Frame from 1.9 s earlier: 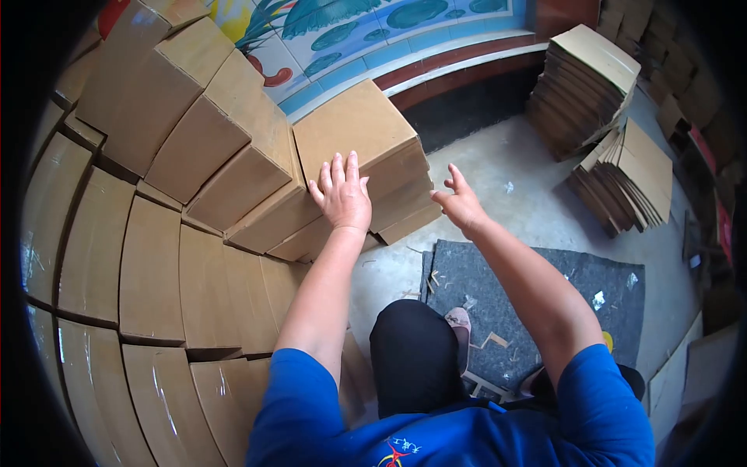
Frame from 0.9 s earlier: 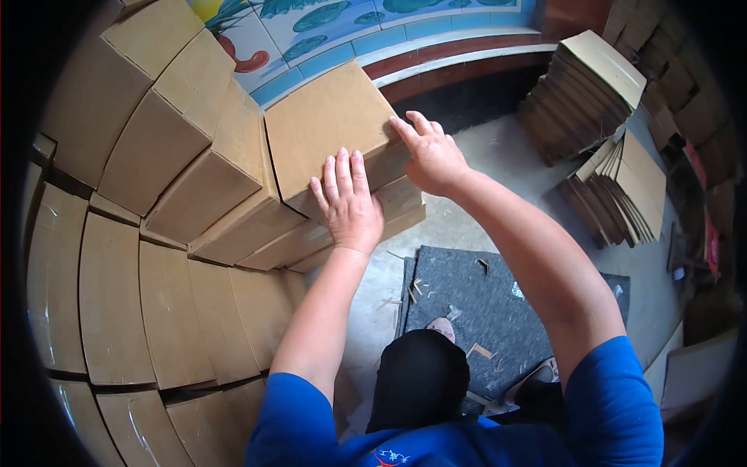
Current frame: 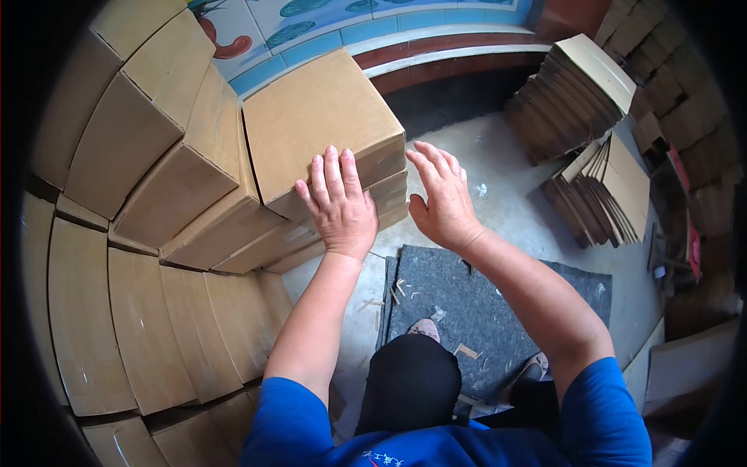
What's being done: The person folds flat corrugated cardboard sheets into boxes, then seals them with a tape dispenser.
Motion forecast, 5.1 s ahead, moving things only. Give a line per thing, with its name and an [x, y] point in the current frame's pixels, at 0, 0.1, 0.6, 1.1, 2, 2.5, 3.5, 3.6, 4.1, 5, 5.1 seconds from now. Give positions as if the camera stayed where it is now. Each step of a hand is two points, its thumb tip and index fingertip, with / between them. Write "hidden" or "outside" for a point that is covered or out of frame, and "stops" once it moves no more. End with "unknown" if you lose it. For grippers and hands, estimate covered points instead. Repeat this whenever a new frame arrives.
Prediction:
bundle of flat cardboard sheets: [622, 187] [622, 187] [622, 187] [622, 187] [620, 190] [583, 268] [529, 263] [525, 264] [515, 274] [524, 298] [524, 298]
folding cardboard box: hidden hidden hidden hidden hidden hidden hidden hidden [521, 273] [558, 329] [567, 326]
left hand: [363, 192]/[347, 151] [362, 192]/[346, 150] [373, 191]/[349, 146] [554, 376]/[573, 346] [550, 346]/[550, 323] [540, 365]/[543, 340] [504, 275]/[486, 271] [501, 271]/[474, 263] [495, 284]/[481, 287] [542, 355]/[537, 340] [553, 364]/[543, 342]
right hand: [422, 197]/[408, 155] [419, 172]/[403, 124] [492, 297]/[480, 288] [589, 305]/[586, 301] [635, 227]/[631, 227] [592, 335]/[586, 326] [548, 323]/[548, 317] [552, 320]/[555, 317] [544, 309]/[546, 305] [582, 347]/[581, 331] [586, 353]/[586, 332]

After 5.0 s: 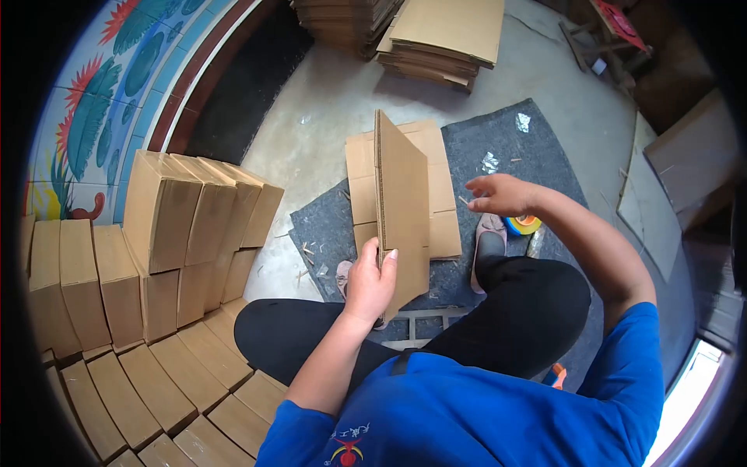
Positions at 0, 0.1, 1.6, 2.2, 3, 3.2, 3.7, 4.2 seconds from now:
folding cardboard box: [400, 210] [417, 196] [408, 213] [398, 206] [404, 212] [404, 205] [408, 201] [411, 199]
left hand: [392, 251]/[383, 237] [421, 252]/[406, 232] [413, 277]/[409, 265] [407, 198]/[404, 176] [372, 217]/[345, 186] [410, 221]/[377, 200] [418, 231]/[398, 198] [424, 231]/[408, 197]
right hand: [468, 209]/[469, 187] [448, 220]/[452, 190] [435, 265]/[447, 234] [431, 266]/[443, 230] [441, 257]/[453, 219] [428, 262]/[434, 219] [414, 287]/[428, 233] [416, 285]/[432, 232]

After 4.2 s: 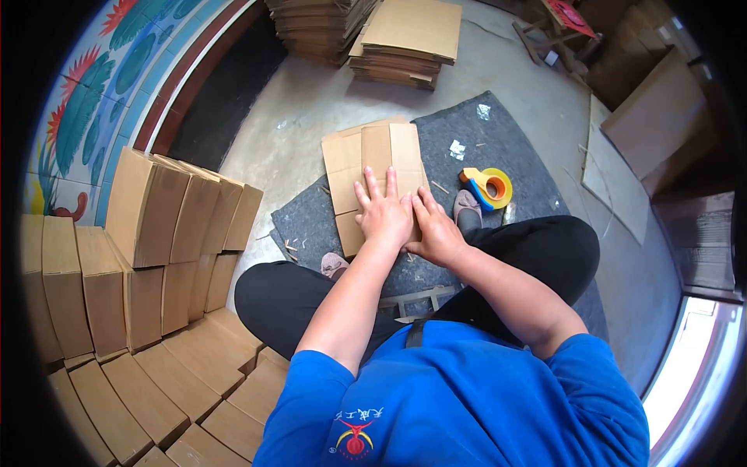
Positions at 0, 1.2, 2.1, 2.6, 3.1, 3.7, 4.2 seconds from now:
folding cardboard box: [391, 175] [385, 192] [377, 190] [382, 181] [400, 193] stops
blue and orange tape dispenser: [487, 188] hidden [489, 177] [489, 160] [459, 146] [398, 144] [424, 121]
left hand: [408, 196]/[391, 167] [393, 250]/[389, 180] [382, 204]/[387, 177] [388, 196]/[388, 182] [409, 130]/[431, 134] [357, 144]/[366, 147] [337, 138]/[336, 148]
right hand: [407, 248]/[416, 195] [373, 130]/[387, 129] [478, 202]/[491, 192] [497, 191]/[502, 176] [510, 182]/[506, 158] [423, 138]/[438, 146] [440, 113]/[457, 123]

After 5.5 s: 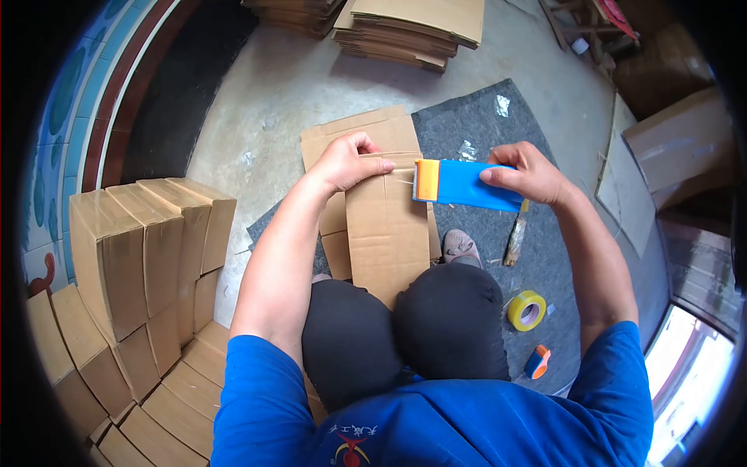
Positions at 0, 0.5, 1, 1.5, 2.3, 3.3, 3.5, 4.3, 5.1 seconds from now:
blue and orange tape dispenser: [469, 184] [491, 186] [475, 198] [478, 200] [463, 342] [464, 306] [469, 307] [477, 302] [465, 288]
left hand: [392, 167]/[376, 158] [390, 162]/[375, 159] [328, 141]/[352, 144] [321, 152]/[318, 149] [386, 324]/[400, 318] [356, 269]/[352, 264] [359, 271]/[345, 269] [436, 312]/[404, 269] [412, 313]/[405, 268]
right hand: [484, 174]/[498, 183] [497, 181]/[509, 180] [435, 203]/[439, 168] [483, 199]/[499, 190] [486, 346]/[490, 320] [473, 311]/[481, 294] [476, 311]/[484, 293] [483, 305]/[493, 289] [437, 295]/[444, 267]

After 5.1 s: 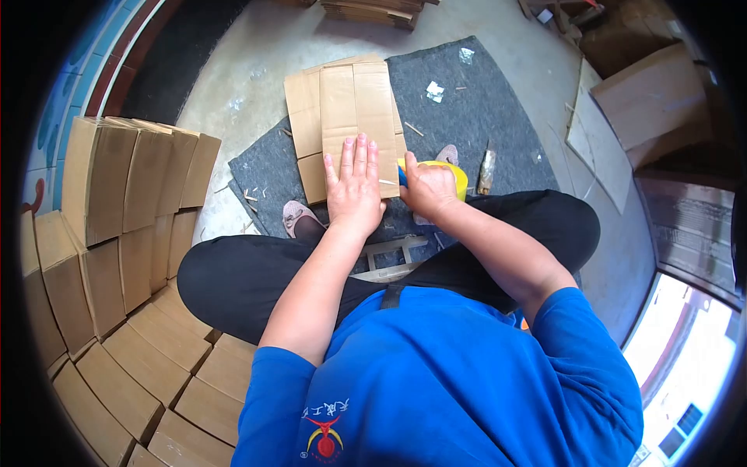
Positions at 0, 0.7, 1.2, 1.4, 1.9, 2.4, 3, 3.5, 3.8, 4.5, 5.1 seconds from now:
folding cardboard box: [358, 126] [359, 125] [367, 119] [364, 113] [345, 111] [345, 111] [345, 111] [345, 111] [345, 111] [325, 110] [333, 108]
blue and orange tape dispenser: [434, 179] [399, 207] [473, 132] [486, 116] [445, 119] [427, 136] [371, 68] [357, 82] [357, 93] [364, 75] [364, 75]
left hand: [382, 203]/[372, 143] [361, 75]/[342, 52] [296, 112]/[291, 126] [289, 104]/[285, 118] [347, 77]/[382, 99] [377, 123]/[392, 121] [263, 95]/[263, 101] [268, 106]/[269, 110] [276, 109]/[276, 114] [269, 106]/[271, 112] [269, 106]/[271, 112]
right hand: [407, 187]/[412, 159] [380, 222]/[389, 207] [452, 137]/[454, 121] [477, 116]/[491, 106] [471, 124]/[461, 101] [451, 134]/[446, 116] [348, 63]/[380, 51] [339, 81]/[364, 68] [345, 94]/[352, 64] [315, 130]/[281, 132] [321, 128]/[297, 128]

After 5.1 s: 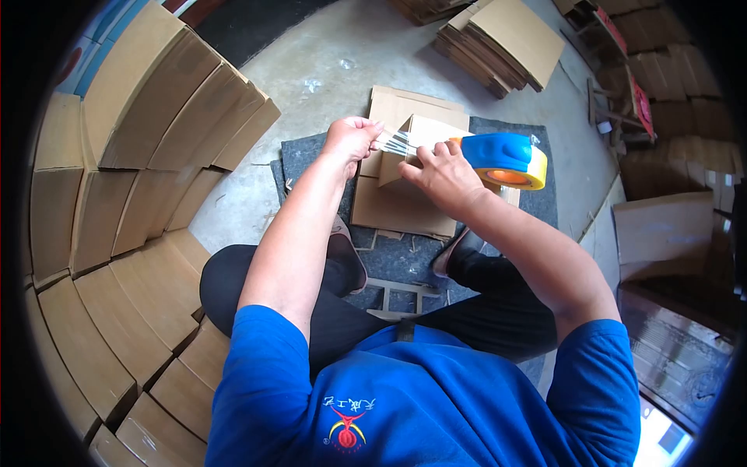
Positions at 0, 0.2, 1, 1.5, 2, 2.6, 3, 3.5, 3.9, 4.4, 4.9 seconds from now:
folding cardboard box: [441, 161] [444, 162] [441, 168] [447, 173] [459, 177] [464, 170] [466, 170] [469, 171] [470, 171] [476, 173] [483, 175]
blue and orange tape dispenser: [502, 160] [502, 160] [477, 154] [479, 160] [498, 173] [541, 184] [545, 189] [547, 193] [562, 204] [545, 201] [533, 214]
left hand: [383, 123]/[380, 129] [382, 132]/[378, 136] [373, 162]/[348, 163] [420, 159]/[398, 154] [435, 181]/[437, 142] [432, 200]/[443, 138] [433, 201]/[450, 142] [527, 213]/[512, 157] [517, 205]/[509, 157] [518, 208]/[520, 173] [506, 206]/[518, 183]
right hand: [429, 177]/[405, 164] [428, 180]/[405, 168] [490, 140]/[502, 129] [490, 148]/[504, 137] [488, 159]/[508, 157] [548, 181]/[550, 182] [555, 184]/[557, 187] [558, 191]/[555, 190] [575, 202]/[570, 205] [545, 204]/[551, 206] [510, 209]/[511, 183]

